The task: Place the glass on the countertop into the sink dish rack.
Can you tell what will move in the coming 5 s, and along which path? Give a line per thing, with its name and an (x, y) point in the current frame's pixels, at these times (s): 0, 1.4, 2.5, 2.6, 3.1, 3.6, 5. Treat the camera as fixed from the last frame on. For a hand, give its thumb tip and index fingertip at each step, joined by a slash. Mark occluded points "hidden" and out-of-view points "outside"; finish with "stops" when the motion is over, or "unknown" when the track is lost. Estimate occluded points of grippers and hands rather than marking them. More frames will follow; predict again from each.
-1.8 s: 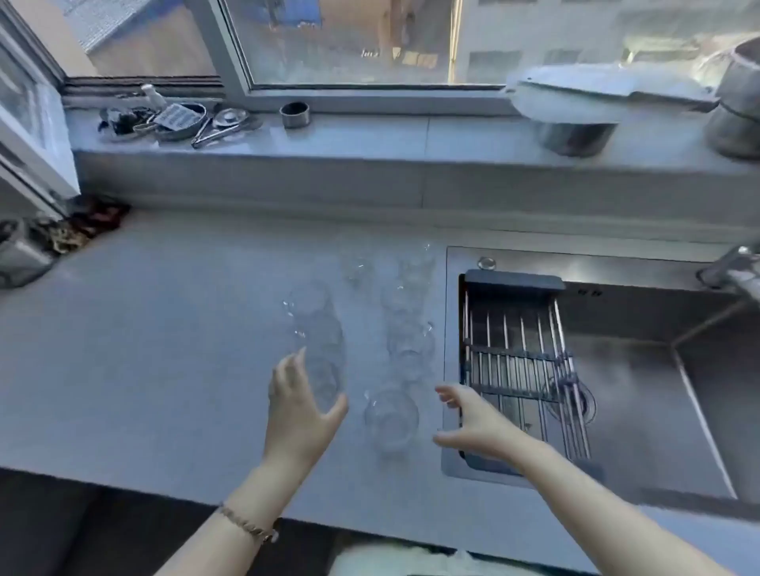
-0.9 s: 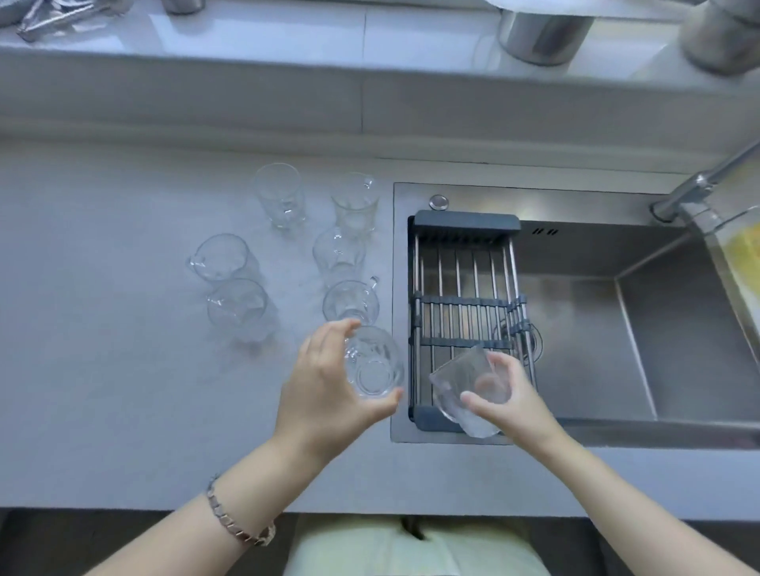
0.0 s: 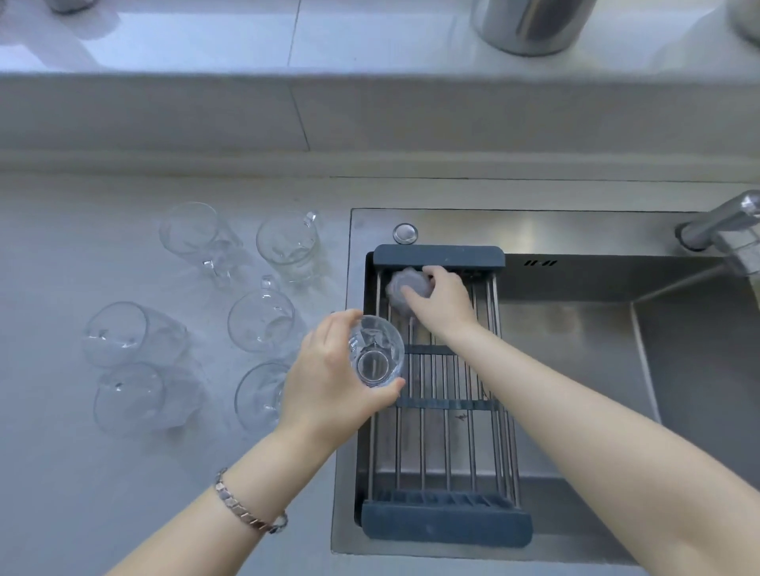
clear glass mug: (374, 352) (457, 307) stops
clear glass mug: (265, 397) hidden (381, 428) (434, 415) (404, 347) (400, 359) (409, 353)
clear glass mug: (264, 322) (264, 322) (278, 337) (287, 349) (306, 394) (413, 412) (480, 354)
left hand: (400, 379)/(362, 308) (406, 311)/(433, 259) (298, 364)/(266, 295) (307, 379)/(278, 306) (323, 421)/(304, 339) (425, 415)/(385, 351) (380, 377)/(417, 345)
right hand: (403, 287)/(425, 266) (493, 321)/(467, 269) (374, 457)/(394, 399) (424, 423)/(448, 381) (385, 328)/(430, 326) (387, 479)/(416, 382) (451, 360)/(509, 344)

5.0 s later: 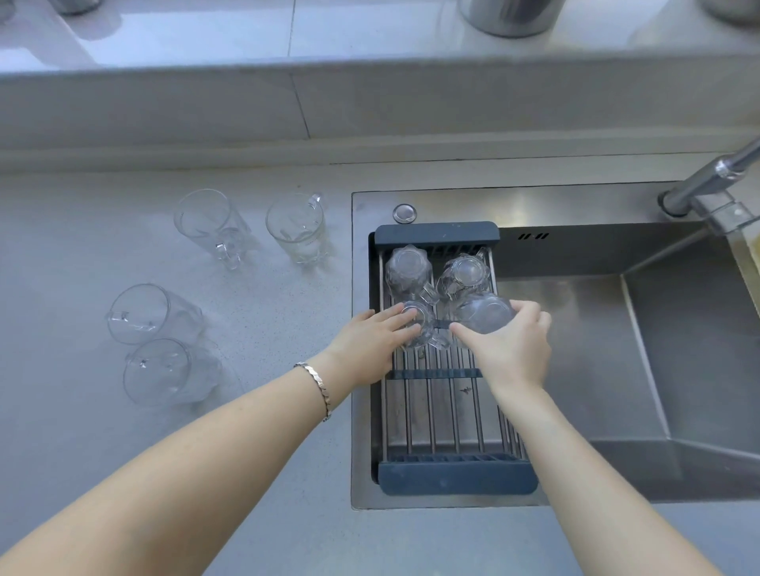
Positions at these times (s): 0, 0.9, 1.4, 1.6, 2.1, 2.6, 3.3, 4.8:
clear glass mug: (481, 318) (461, 317) stops
clear glass mug: (297, 229) (297, 229) (302, 233) (321, 291) (453, 404) (411, 370) stops
clear glass mug: (170, 373) (170, 373) (184, 371) (202, 377) (307, 407) (325, 420) (487, 429) hidden
left hand: (388, 347)/(422, 316) (233, 355)/(212, 308) (148, 384)/(205, 333) (188, 402)/(215, 339) (310, 439)/(314, 361) (333, 451)/(333, 374) (475, 445)/(459, 375) (168, 338)/(105, 271)
right hand: (454, 324)/(508, 307) (330, 305)/(363, 250) (278, 253)/(325, 221) (295, 305)/(336, 270) (431, 407)/(466, 374) (405, 373)/(423, 372) (478, 485)/(499, 414) (246, 316)/(260, 275)

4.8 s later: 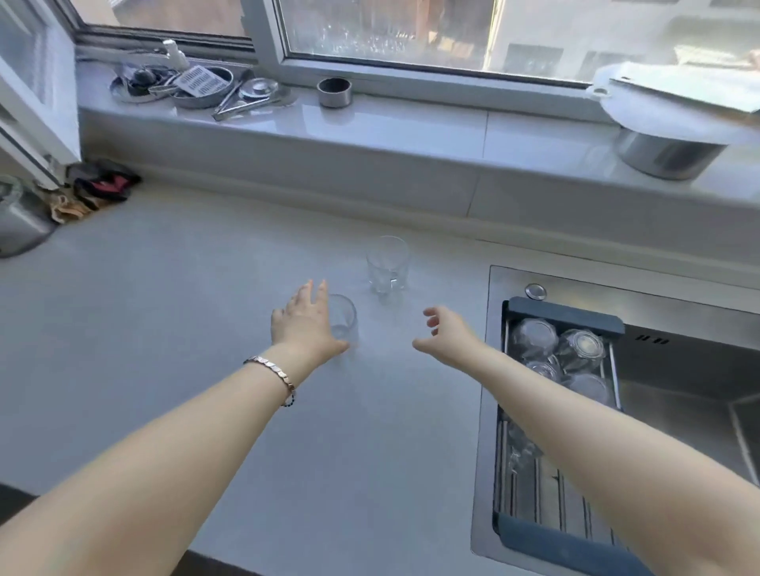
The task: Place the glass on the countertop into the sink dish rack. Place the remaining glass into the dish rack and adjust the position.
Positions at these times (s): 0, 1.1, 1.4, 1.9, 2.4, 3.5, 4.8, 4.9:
clear glass mug: (387, 265) (470, 363) (613, 518) (549, 479) hidden (548, 487) (544, 487) (540, 487)
clear glass mug: (335, 321) (370, 325) (436, 426) (470, 487) (617, 530) (597, 492) stops
left hand: (350, 340)/(321, 277) (382, 346)/(372, 282) (460, 465)/(441, 381) (499, 533)/(475, 437) (671, 559)/(599, 467) (547, 497)/(563, 461) (553, 493)/(558, 469) (558, 452)/(555, 448)
right hand: (415, 338)/(424, 310) (446, 376)/(474, 342) (591, 530)/(610, 483) (533, 485)/(559, 462) outside/(640, 505) (588, 507)/(599, 451) (600, 506)/(595, 456) (620, 488)/(608, 454)

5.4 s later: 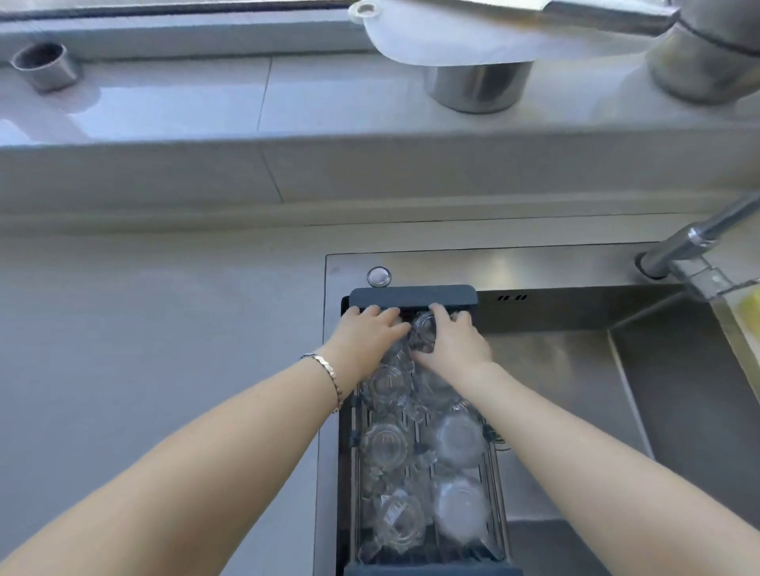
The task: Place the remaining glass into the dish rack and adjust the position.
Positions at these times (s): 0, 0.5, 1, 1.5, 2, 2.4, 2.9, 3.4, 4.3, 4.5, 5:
clear glass mug: (391, 341) (387, 335) (387, 320) (392, 331) (390, 333) (387, 335) stops
clear glass mug: (429, 330) (434, 332) (449, 329) (440, 333) (435, 332) stops
clear glass mug: (435, 385) (435, 385) (435, 385) (435, 385) (435, 385) (435, 385) (436, 382) (451, 377) (440, 387) stops
left hand: (370, 346)/(407, 312) (369, 328)/(403, 312) (403, 326)/(379, 298) (396, 349)/(384, 305) (382, 341)/(388, 322) (388, 346)/(393, 304) (383, 399)/(415, 360) (377, 401)/(397, 364) (400, 403)/(388, 354) (396, 403)/(387, 354) (395, 404)/(393, 351)
right hand: (412, 348)/(432, 304) (419, 347)/(436, 304) (433, 345)/(451, 300) (429, 347)/(441, 302) (424, 346)/(436, 300) (427, 347)/(440, 308) (415, 397)/(451, 349) (446, 398)/(448, 337) (448, 405)/(436, 362) (412, 397)/(452, 354) (411, 399)/(448, 358)

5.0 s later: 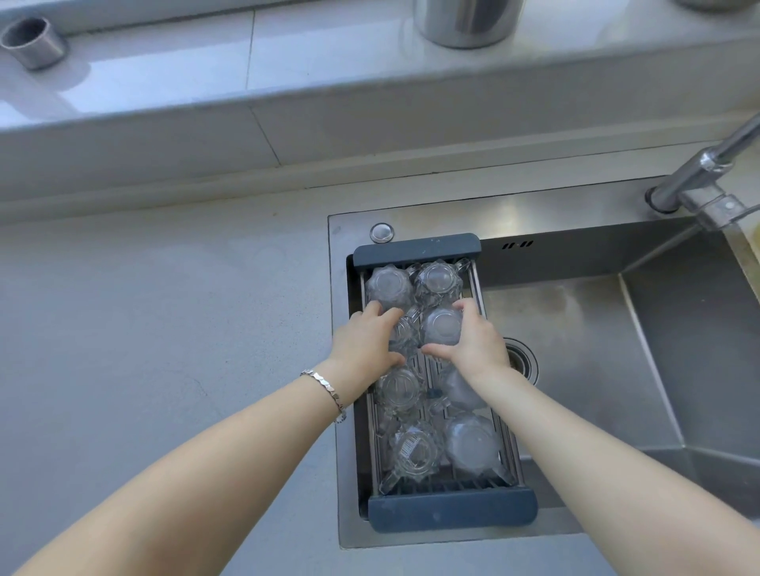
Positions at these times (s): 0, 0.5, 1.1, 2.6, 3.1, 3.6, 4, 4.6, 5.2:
clear glass mug: (443, 328) (459, 343) (459, 343) (459, 343) (459, 343) (459, 343) (459, 343) (455, 329) (443, 328)
left hand: (404, 353)/(400, 304) (381, 402)/(431, 373) (409, 392)/(366, 362) (418, 406)/(389, 357) (419, 405)/(388, 358) (419, 407)/(388, 366) stops
right hand: (419, 347)/(454, 307) (450, 405)/(452, 350) (454, 400)/(447, 354) (500, 391)/(436, 383) (464, 392)/(475, 363) (446, 407)/(448, 346) (476, 398)/(425, 378) (439, 345)/(456, 298) (424, 338)/(453, 303)

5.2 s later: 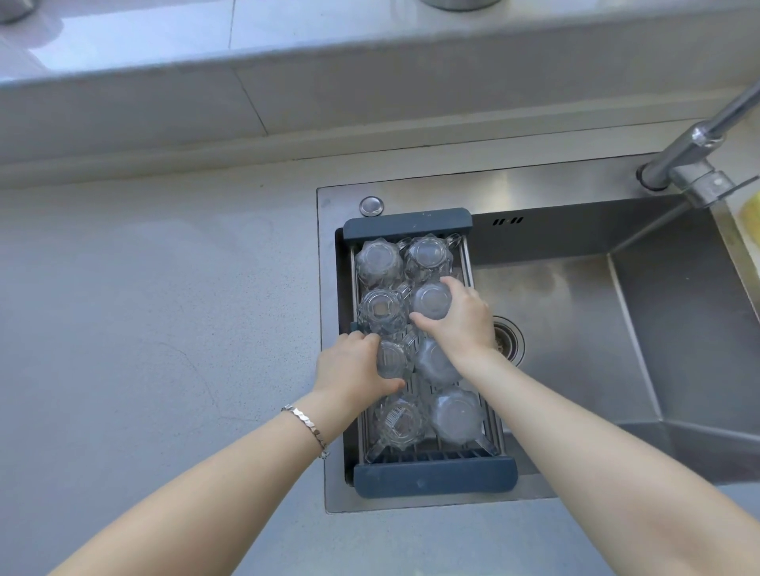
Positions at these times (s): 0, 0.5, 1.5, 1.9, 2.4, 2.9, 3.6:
clear glass mug: (400, 422) (400, 422) (408, 415) (396, 436) (399, 422) stops
left hand: (406, 374)/(377, 340) (402, 372)/(386, 325) (388, 421)/(417, 402) (410, 440)/(409, 387) (407, 409)/(386, 398) (411, 441)/(381, 406) (409, 441)/(381, 401)
right hand: (412, 311)/(442, 277) (430, 365)/(465, 320) (436, 435)/(461, 382) (433, 441)/(456, 387) (435, 445)/(455, 390) (429, 452)/(444, 394) (466, 455)/(425, 412)

